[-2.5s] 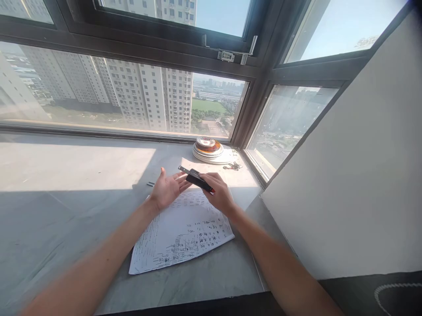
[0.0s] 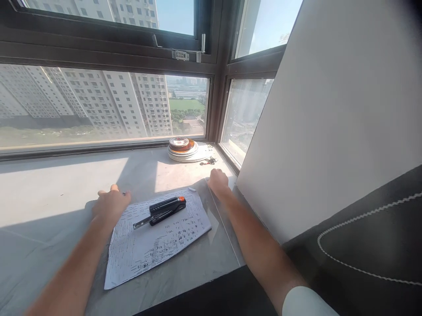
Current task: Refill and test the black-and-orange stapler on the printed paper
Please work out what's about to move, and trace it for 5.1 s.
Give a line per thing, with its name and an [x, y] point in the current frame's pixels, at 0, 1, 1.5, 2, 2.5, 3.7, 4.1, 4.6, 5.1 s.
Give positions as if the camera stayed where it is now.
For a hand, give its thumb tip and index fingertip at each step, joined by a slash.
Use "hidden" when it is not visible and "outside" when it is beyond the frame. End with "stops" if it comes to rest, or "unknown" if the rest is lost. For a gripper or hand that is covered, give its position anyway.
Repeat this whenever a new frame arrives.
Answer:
black-and-orange stapler: [167, 210] [167, 210] [167, 210] [167, 210] [166, 211] [177, 186] [177, 186] [178, 184] [181, 182]
small metal staple strips: hidden [157, 181] [164, 188] [164, 189] [155, 181] [161, 191] [160, 190] [160, 190] hidden
left hand: [130, 192]/[120, 196] [157, 186]/[160, 181] [163, 192]/[167, 185] [165, 192]/[167, 187] [157, 183]/[159, 180] [167, 191]/[168, 190] [167, 191]/[169, 189] [167, 190]/[168, 188] [164, 188]/[165, 184]

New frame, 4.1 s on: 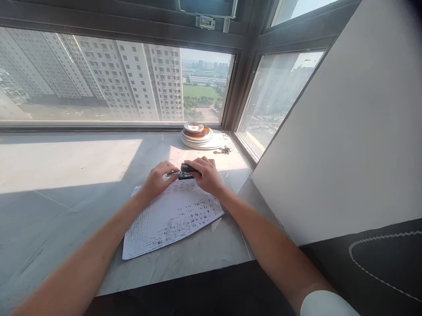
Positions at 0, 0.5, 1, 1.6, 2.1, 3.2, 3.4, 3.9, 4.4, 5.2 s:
black-and-orange stapler: [190, 170] [190, 169] [194, 167] [196, 170] [188, 179] [182, 182] [181, 183] [182, 193] [232, 197] [216, 212]
left hand: [180, 174]/[181, 172] [179, 174]/[181, 172] [176, 171]/[178, 167] [178, 175]/[173, 174] [180, 179]/[176, 176] [157, 160]/[160, 158] [145, 158]/[146, 153] [177, 180]/[179, 180] [180, 183]/[178, 186] [179, 182]/[180, 183]
right hand: [191, 170]/[183, 162] [191, 170]/[183, 161] [195, 167]/[187, 158] [195, 168]/[189, 161] [186, 177]/[177, 170] [178, 186]/[175, 175] [179, 186]/[174, 174] [180, 196]/[177, 182] [227, 197]/[223, 187] [205, 211]/[204, 212]

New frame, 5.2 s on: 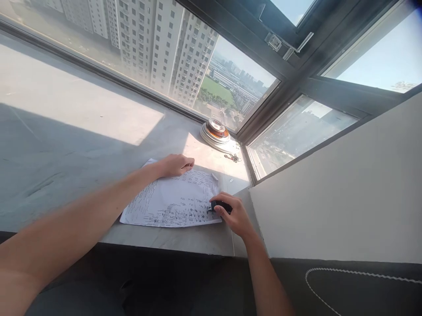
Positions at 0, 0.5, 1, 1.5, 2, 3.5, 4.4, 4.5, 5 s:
black-and-orange stapler: [220, 207] [212, 207] [206, 209] [209, 210] [231, 204] [134, 196] stops
printed white paper: [173, 199] [173, 199] [173, 199] [173, 199] [173, 199] [173, 199] [90, 187] [107, 189] [165, 197]
left hand: [190, 168]/[189, 170] [190, 169]/[189, 170] [189, 169]/[189, 171] [189, 169]/[189, 171] [190, 169]/[189, 171] [179, 143]/[178, 147] [32, 144]/[44, 138] [34, 146]/[45, 139] [150, 173]/[160, 166]
right hand: [214, 202]/[209, 204] [216, 195]/[212, 209] [212, 197]/[212, 209] [214, 197]/[212, 209] [245, 185]/[233, 197] [211, 182]/[202, 172] [143, 163]/[132, 152] [154, 167]/[145, 155] [195, 181]/[186, 173]

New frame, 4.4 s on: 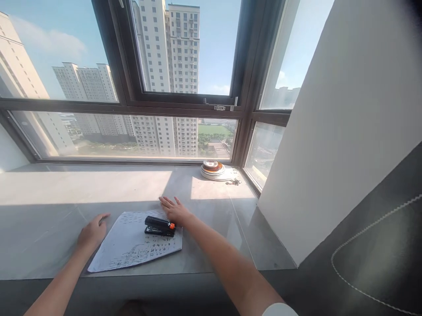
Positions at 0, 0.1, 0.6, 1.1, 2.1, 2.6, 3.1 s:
black-and-orange stapler: [160, 226] [160, 226] [160, 226] [212, 231] [217, 240] [214, 235] [212, 231]
printed white paper: [137, 241] [147, 240] [191, 241] [197, 245] stops
left hand: [104, 222]/[108, 217] [105, 223]/[109, 217] [173, 217]/[179, 210] [187, 223]/[189, 213] [189, 225]/[193, 213] [187, 226]/[192, 212] [183, 213]/[187, 209]
right hand: [167, 212]/[159, 207] [175, 213]/[167, 206] [208, 214]/[200, 210] [215, 233]/[213, 220] [224, 216]/[222, 222] unknown

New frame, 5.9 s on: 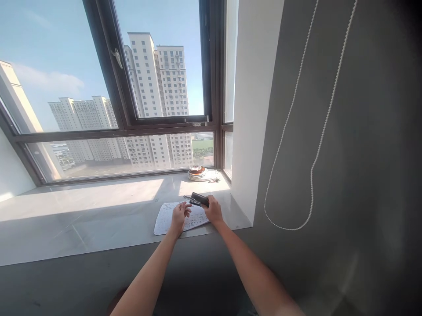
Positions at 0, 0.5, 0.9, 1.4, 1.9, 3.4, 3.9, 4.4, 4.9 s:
left hand: [185, 201]/[186, 202] [192, 203]/[194, 204] [197, 206]/[197, 213] [198, 208]/[200, 211] [194, 206]/[193, 204] [160, 205]/[163, 201] [154, 207]/[157, 206] [155, 206]/[158, 204] [155, 202]/[156, 203]
right hand: [204, 204]/[204, 200] [199, 207]/[200, 203] [197, 205]/[196, 203] [197, 206]/[196, 206] [218, 200]/[216, 201] [218, 205]/[216, 203] [219, 206]/[216, 203] [200, 205]/[201, 201] [201, 210]/[200, 201]

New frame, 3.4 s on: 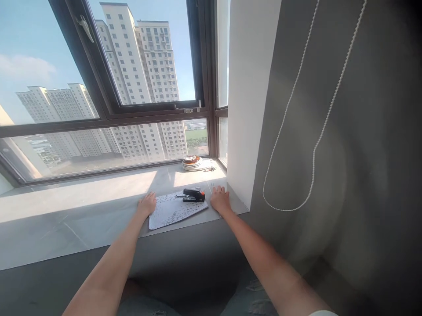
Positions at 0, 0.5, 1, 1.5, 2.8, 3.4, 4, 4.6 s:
left hand: [155, 198]/[157, 194] [149, 200]/[152, 199] [150, 200]/[152, 197] [148, 195]/[150, 196] [179, 199]/[179, 199] [183, 204]/[183, 204] stops
right hand: [215, 194]/[212, 192] [215, 194]/[212, 192] [196, 195]/[197, 191] [198, 200]/[196, 191] [199, 199]/[196, 192] stops

